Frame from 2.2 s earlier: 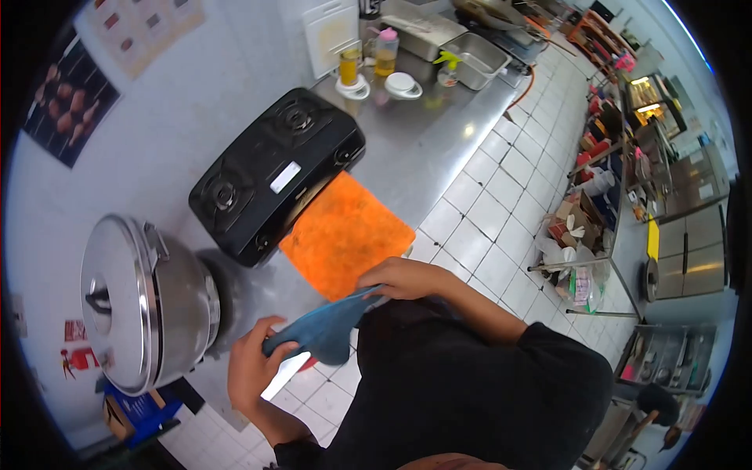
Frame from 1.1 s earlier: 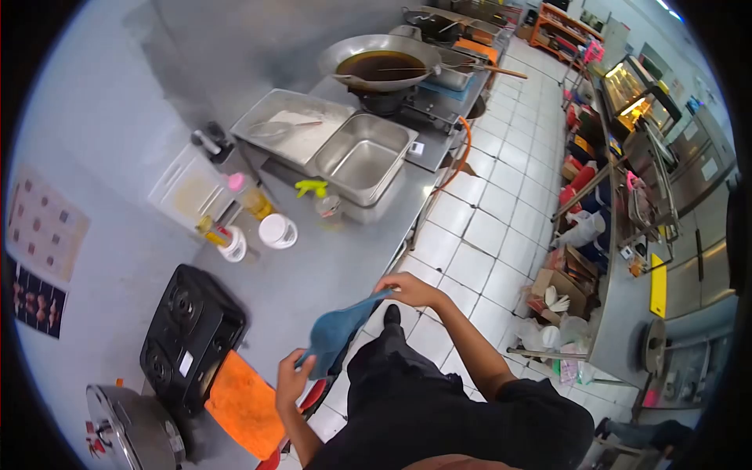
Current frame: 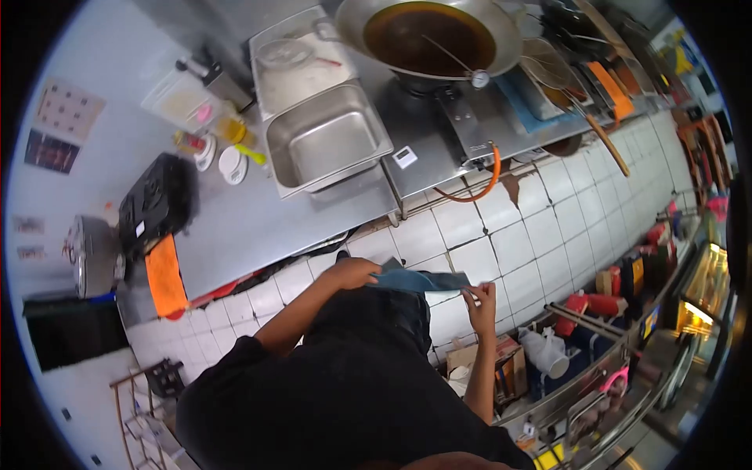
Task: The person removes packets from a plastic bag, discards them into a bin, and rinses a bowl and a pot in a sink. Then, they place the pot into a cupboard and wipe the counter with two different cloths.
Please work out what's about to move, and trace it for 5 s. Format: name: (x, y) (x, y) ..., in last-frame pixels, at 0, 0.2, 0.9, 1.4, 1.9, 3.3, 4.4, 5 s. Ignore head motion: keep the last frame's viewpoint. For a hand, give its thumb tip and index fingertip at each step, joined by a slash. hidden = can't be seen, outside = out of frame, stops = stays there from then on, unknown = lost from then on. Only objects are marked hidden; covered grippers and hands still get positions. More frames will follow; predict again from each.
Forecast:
blue cloth: (417, 280) (373, 263) (198, 265) (204, 257) stops
small white digital timer: (404, 156) (404, 156) (404, 156) (404, 156) (404, 156) (405, 157) (478, 145) (478, 144)
left hand: (377, 283)/(375, 276) (326, 288)/(324, 284) (182, 253)/(165, 242) (218, 263)/(206, 251) unknown
right hand: (467, 292)/(467, 288) (425, 272)/(424, 266) (190, 251)/(186, 237) (326, 248)/(329, 245) (324, 167)/(332, 169) (401, 176)/(405, 163) (470, 152)/(487, 142) (414, 344)/(414, 347)

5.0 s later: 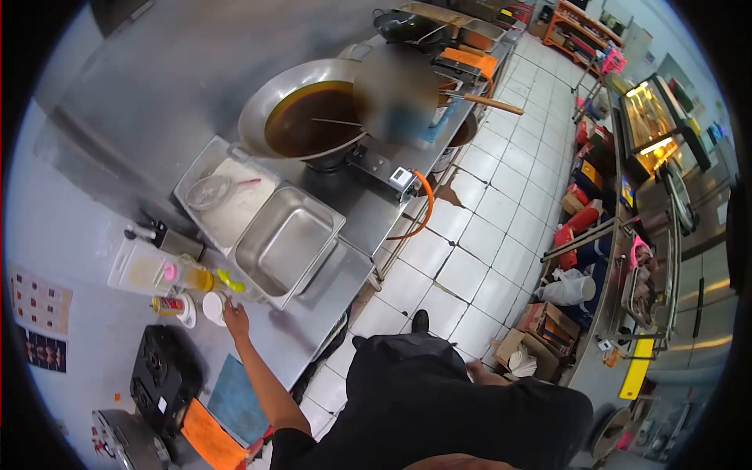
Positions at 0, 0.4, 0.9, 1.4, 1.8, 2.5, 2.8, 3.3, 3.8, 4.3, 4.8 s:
clear spray bottle with yellow-green trigger: (236, 289) (234, 285) (226, 310) (436, 405) outside outside outside outside outside outside hidden
left hand: (241, 304)/(229, 295) (236, 276)/(225, 273) (227, 307)/(226, 296) (428, 411)/(435, 404) outside outside outside outside outside outside outside
right hand: (461, 365)/(463, 367) (482, 357)/(481, 356) (482, 355)/(482, 351) (438, 423)/(432, 414) outside outside outside outside outside outside outside

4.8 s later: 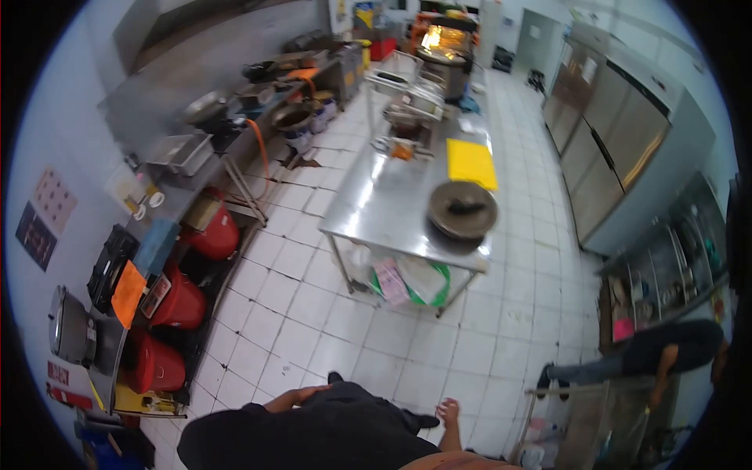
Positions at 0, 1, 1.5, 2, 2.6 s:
left hand: (329, 392)/(335, 396) (272, 392)/(275, 393) (274, 324)/(279, 324) (237, 276)/(238, 276) (269, 186)/(269, 191)
right hand: (446, 403)/(447, 399) (369, 231)/(375, 219) (369, 233)/(376, 221) (338, 190)/(337, 190) (303, 147)/(302, 150)

